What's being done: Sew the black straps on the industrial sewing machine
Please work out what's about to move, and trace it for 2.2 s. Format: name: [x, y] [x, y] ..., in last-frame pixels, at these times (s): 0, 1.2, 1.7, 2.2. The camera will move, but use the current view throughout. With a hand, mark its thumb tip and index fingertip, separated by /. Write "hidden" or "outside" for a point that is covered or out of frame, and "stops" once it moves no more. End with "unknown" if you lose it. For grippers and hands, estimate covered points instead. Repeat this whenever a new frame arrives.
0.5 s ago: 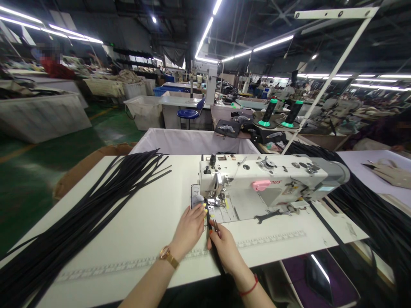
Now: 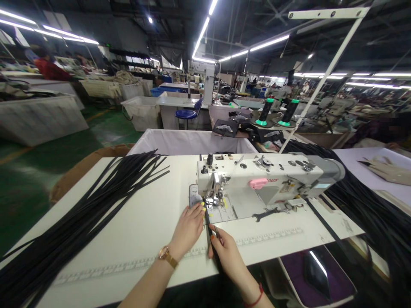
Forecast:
black strap: [209, 234] hidden hidden [207, 225]
black strap: hidden [198, 161] [202, 156] [165, 189]
small metal thread snips: [215, 232] hidden hidden [189, 238]
left hand: [201, 219]/[207, 210] [194, 178]/[194, 177] [202, 159]/[201, 159] [155, 184]/[155, 182]

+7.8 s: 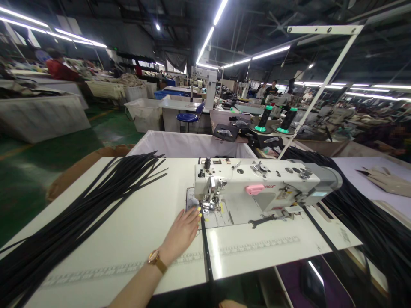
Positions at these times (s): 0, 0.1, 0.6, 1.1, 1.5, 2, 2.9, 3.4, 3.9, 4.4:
black strap: [207, 255] [207, 255] [207, 256] [205, 247] [203, 228] [202, 215] [196, 197] [186, 188] [177, 179] [175, 180]
small metal thread snips: hidden hidden hidden hidden [229, 250] [224, 252] [224, 254] stops
left hand: [197, 225]/[203, 216] [197, 225]/[203, 216] [197, 225]/[203, 216] [197, 225]/[203, 216] [197, 225]/[203, 216] [197, 224]/[203, 216] [195, 203]/[199, 202] unknown

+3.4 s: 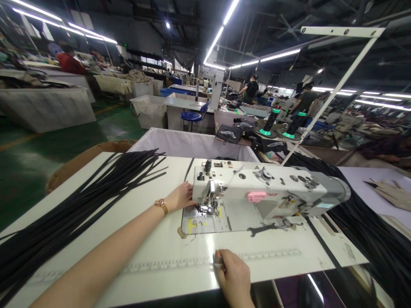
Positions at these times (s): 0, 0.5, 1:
black strap: [185, 189] [176, 179] [174, 180]

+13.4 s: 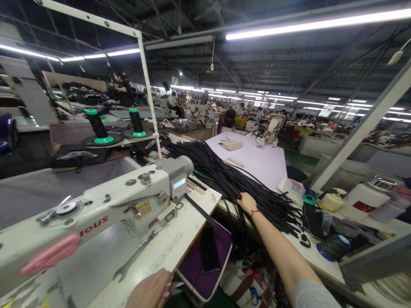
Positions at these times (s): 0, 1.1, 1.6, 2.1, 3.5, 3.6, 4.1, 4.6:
bunch of black straps: hidden hidden hidden hidden hidden hidden [242, 188] [238, 203]
right hand: [237, 199]/[240, 199] [240, 194]/[243, 194] [241, 189]/[243, 189] [240, 192]/[242, 191] [238, 200]/[241, 200] [237, 202]/[240, 202] [239, 189]/[241, 190] [237, 198]/[240, 200]

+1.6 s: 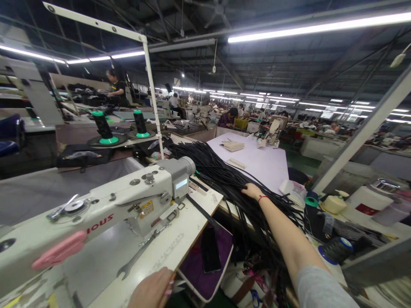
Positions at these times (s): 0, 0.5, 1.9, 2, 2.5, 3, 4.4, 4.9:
bunch of black straps: hidden hidden hidden hidden [243, 189] [239, 204] [207, 209] [159, 232]
right hand: [241, 190]/[244, 190] [241, 193]/[243, 192] [239, 200]/[241, 201] [238, 203]/[241, 203] [240, 190]/[241, 191] [238, 199]/[240, 201] [207, 191]/[205, 196] [157, 226]/[156, 228]

